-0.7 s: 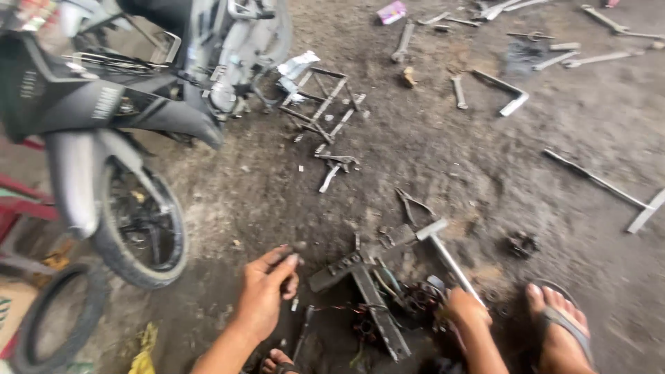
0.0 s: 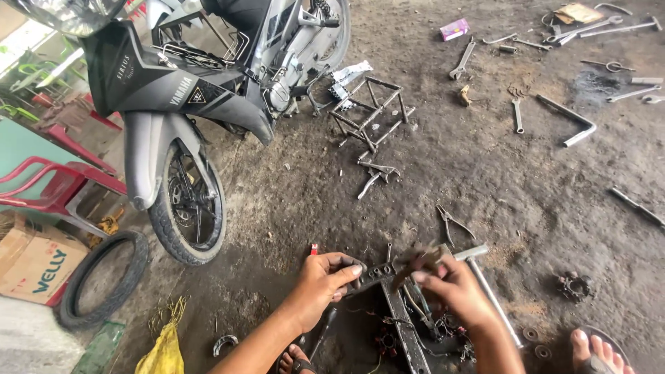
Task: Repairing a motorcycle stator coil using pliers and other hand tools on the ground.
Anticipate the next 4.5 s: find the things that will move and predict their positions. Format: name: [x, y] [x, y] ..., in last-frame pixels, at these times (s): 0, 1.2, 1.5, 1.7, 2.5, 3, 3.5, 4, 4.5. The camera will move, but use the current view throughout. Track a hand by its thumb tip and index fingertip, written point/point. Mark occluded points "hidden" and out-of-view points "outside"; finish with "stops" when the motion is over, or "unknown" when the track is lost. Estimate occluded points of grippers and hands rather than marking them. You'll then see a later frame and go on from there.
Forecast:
red-handled cutting pliers: [426, 262] [430, 253] [420, 262] [378, 284] [376, 285] [398, 278] [376, 296] [373, 290] [460, 246]
short black-sleeved copper wire: [361, 267] [370, 299] [357, 282] [365, 286] [366, 290] [363, 297] [364, 298] [366, 296] [362, 305]
left hand: [358, 269]/[362, 273] [367, 296]/[368, 298] [351, 285]/[354, 291] [357, 286]/[357, 290] [360, 295]/[365, 300] [353, 298]/[358, 305] [354, 299]/[354, 301] [358, 296]/[362, 302] [353, 307]/[357, 312]
right hand: [414, 280]/[413, 265] [414, 264]/[415, 259] [418, 274]/[417, 264] [371, 296]/[375, 280] [378, 291]/[379, 273] [390, 293]/[394, 281] [374, 314]/[375, 292] [374, 303]/[375, 282] [445, 257]/[442, 255]

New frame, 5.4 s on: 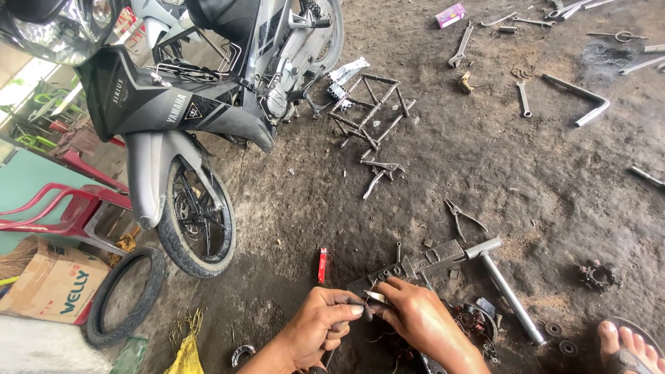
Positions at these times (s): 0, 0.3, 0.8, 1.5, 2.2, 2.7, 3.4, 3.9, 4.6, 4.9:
red-handled cutting pliers: [378, 297] [377, 297] [493, 245] [392, 291] [389, 298] [394, 300] [396, 307] [393, 299] [380, 305] [378, 305]
short black-sleeved copper wire: [368, 308] [367, 309] [356, 314] [366, 322] [367, 332] [373, 331] [377, 336] [377, 329] [374, 313] [372, 313]
left hand: [358, 308]/[364, 313] [359, 309]/[366, 315] [349, 317]/[355, 325] [354, 322]/[357, 326] [355, 335]/[360, 339] [364, 336]/[371, 338] [371, 341]/[381, 333] [371, 336]/[378, 333] [368, 317]/[371, 310] [367, 320]/[369, 313]
right hand: [381, 317]/[379, 293] [376, 311]/[380, 294] [472, 253]/[473, 254] [371, 312]/[373, 301] [364, 323]/[368, 314] [368, 317]/[371, 311] [372, 329]/[376, 318] [372, 317]/[378, 318] [376, 315]/[373, 293] [374, 317]/[371, 296]

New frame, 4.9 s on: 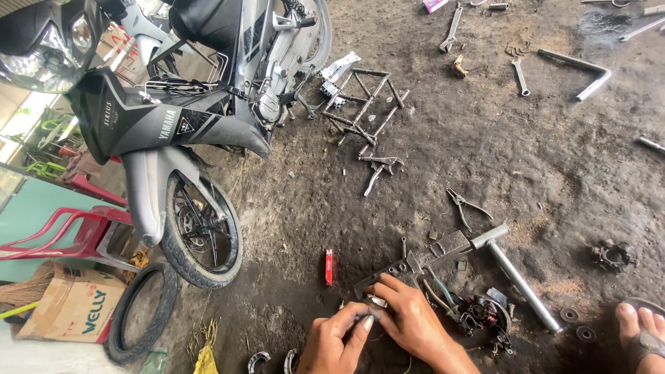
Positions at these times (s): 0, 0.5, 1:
red-handled cutting pliers: [378, 301] [375, 308] [447, 245]
short black-sleeved copper wire: [373, 311] [371, 315] [391, 343]
left hand: [368, 318]/[369, 311] [367, 320]/[371, 318] [381, 351]/[387, 347]
right hand: [375, 314]/[371, 293] [374, 314]/[376, 297] [425, 259]/[420, 253]

